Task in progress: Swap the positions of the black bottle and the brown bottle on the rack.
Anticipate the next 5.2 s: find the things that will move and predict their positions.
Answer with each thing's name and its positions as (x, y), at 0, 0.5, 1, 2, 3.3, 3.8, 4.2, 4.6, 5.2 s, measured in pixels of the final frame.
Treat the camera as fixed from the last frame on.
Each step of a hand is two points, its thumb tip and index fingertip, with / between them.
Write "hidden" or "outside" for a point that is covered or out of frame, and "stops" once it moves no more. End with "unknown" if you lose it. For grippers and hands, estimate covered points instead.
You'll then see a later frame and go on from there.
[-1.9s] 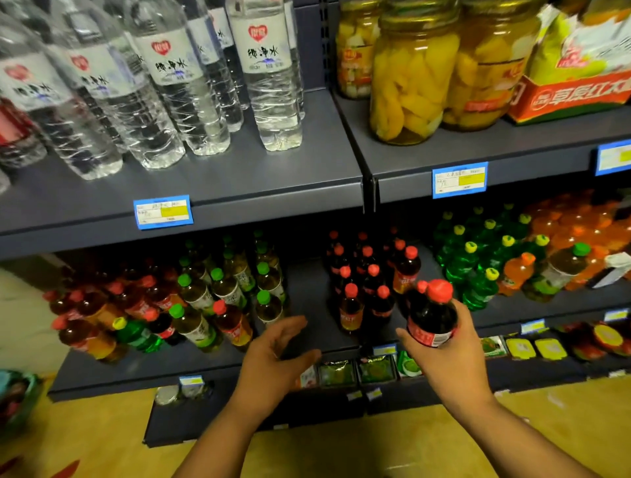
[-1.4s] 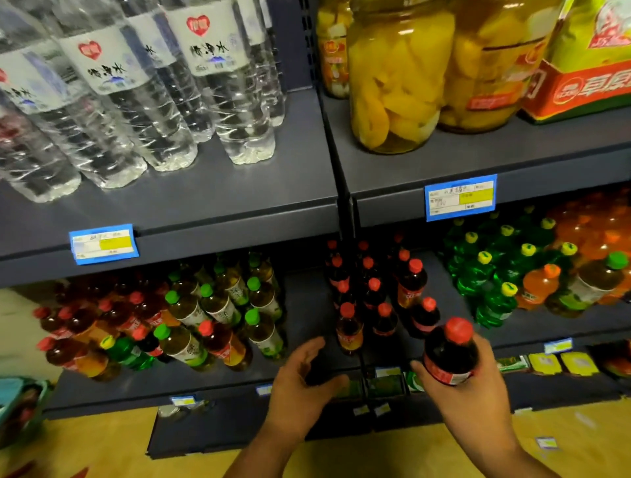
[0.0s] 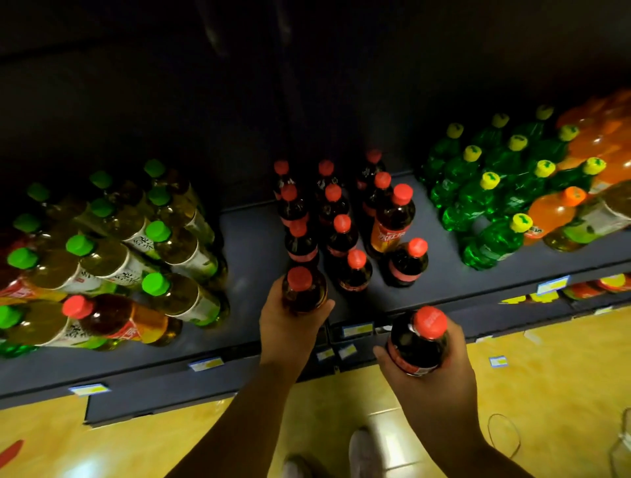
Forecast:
black cola bottle with red cap: (418, 343) (400, 372) (354, 444) (331, 336) (305, 281) stops
brown iced tea bottle with red cap: (303, 290) (235, 373) (163, 422) (224, 381) (209, 396) (151, 402) (221, 366) (319, 404) (368, 369)
left hand: (331, 304)/(307, 284) (279, 414)/(260, 381) outside/(185, 432) (262, 404)/(234, 361) (242, 407)/(214, 372) (218, 448)/(192, 418) (288, 425)/(252, 362) outside/(340, 370) outside/(18, 376)
right hand: (374, 361)/(412, 323) (344, 395)/(394, 349) outside/(343, 406) (298, 356)/(328, 319) (288, 321)/(314, 290) (348, 366)/(392, 276) (304, 463)/(362, 311) (291, 426)/(309, 369) (294, 411)/(347, 349)

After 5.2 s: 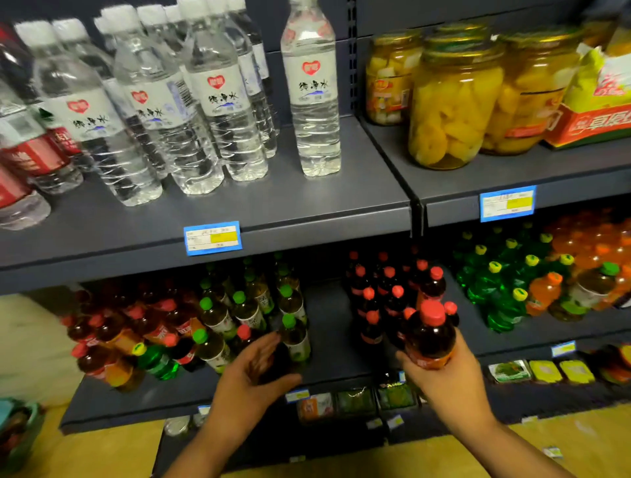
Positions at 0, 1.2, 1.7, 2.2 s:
brown iced tea bottle with red cap: (430, 338) (302, 370) (141, 408) outside
left hand: (306, 386)/(281, 337) (176, 444)/(164, 397) unknown
right hand: (397, 361)/(420, 332) (271, 397)/(302, 363) unknown

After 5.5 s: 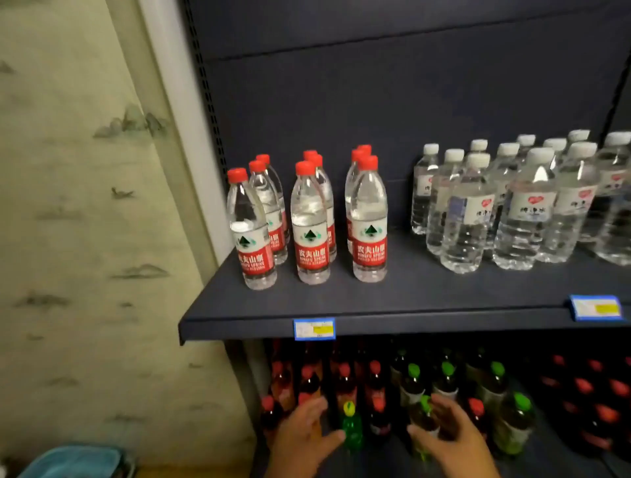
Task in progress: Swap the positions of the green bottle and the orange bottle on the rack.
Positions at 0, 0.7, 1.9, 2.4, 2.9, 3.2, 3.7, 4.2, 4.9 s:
green soda bottle with yellow cap: (351, 427) (351, 427) (351, 427) (351, 440) (351, 457) (388, 460) outside outside outside

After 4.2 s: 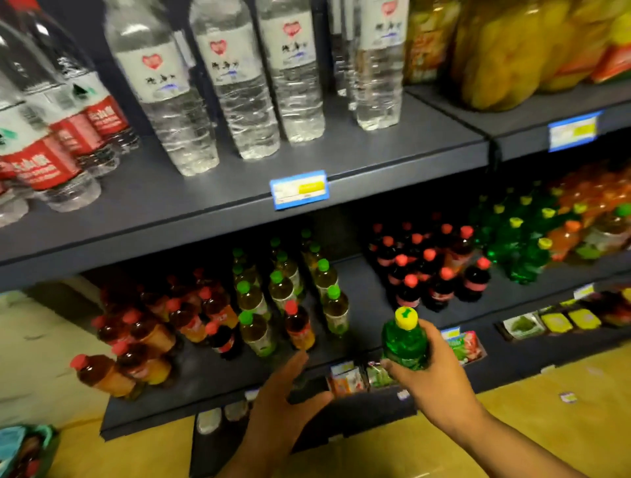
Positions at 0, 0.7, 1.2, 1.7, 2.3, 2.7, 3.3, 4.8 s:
green soda bottle with yellow cap: (405, 340) (566, 292) outside outside outside outside outside (576, 244)
orange soda bottle: (562, 240) (562, 240) (562, 240) (562, 240) (562, 240) (564, 241) (548, 250) (542, 273)
left hand: (332, 398)/(309, 354) (484, 365)/(424, 320) (547, 350)/(489, 310) (583, 304)/(545, 268) outside (622, 247)/(595, 231) (594, 239)/(572, 232) (596, 264)/(569, 246)
right hand: (382, 368)/(396, 328) (534, 325)/(536, 286) (596, 318)/(604, 285) outside outside outside outside (567, 258)/(568, 242)

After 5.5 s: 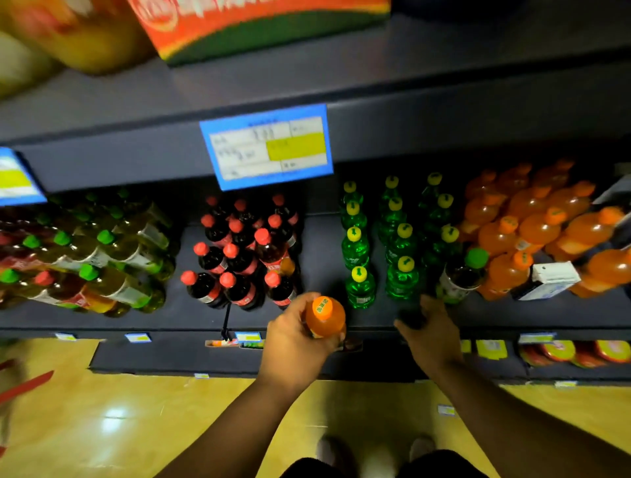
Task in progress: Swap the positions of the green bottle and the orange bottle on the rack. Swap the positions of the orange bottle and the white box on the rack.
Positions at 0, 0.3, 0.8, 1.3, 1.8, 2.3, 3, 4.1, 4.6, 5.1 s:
orange soda bottle: (324, 317) (316, 321) (409, 337) (534, 359) (622, 326) outside outside outside outside outside
small white carton box: (547, 281) (547, 281) (547, 281) (547, 281) (547, 281) (547, 281) (547, 281) (556, 283) (572, 314) (602, 369)
left hand: (340, 340)/(324, 304) (324, 354)/(314, 311) (440, 396)/(429, 336) (543, 436)/(472, 319) (469, 377)/(447, 309) (530, 378)/(516, 313) (599, 369)/(619, 332) (554, 289)/(563, 273) unknown
right hand: (394, 322)/(412, 300) (378, 364)/(404, 327) (402, 387)/(421, 323) (524, 400)/(553, 350) (608, 363)/outside outside outside outside outside outside

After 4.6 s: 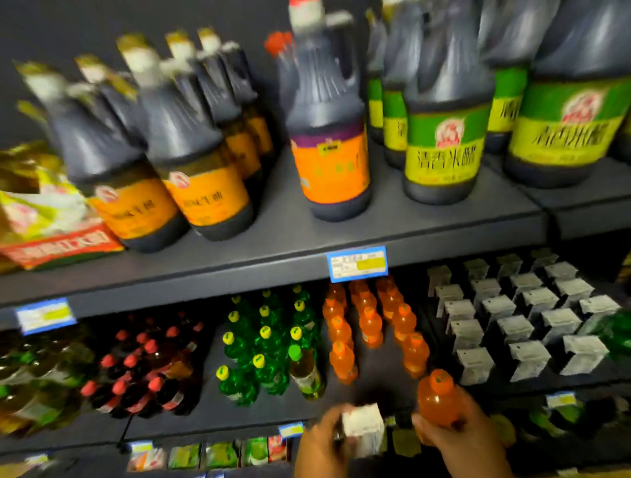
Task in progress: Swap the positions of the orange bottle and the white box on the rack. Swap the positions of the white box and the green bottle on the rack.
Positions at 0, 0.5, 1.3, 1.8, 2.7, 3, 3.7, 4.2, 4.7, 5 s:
orange soda bottle: (439, 399) (414, 413) (412, 410) (386, 362) (370, 348) stops
small white carton box: (353, 384) (315, 424) (323, 422) (321, 413) (335, 397) (401, 395) (560, 430) outside outside outside
right hand: (406, 426)/(432, 384) (379, 435)/(399, 401) (387, 432)/(403, 400) (368, 378)/(383, 361) (384, 458)/(395, 414) (395, 445)/(416, 377) (525, 447)/(555, 400) outside outside outside

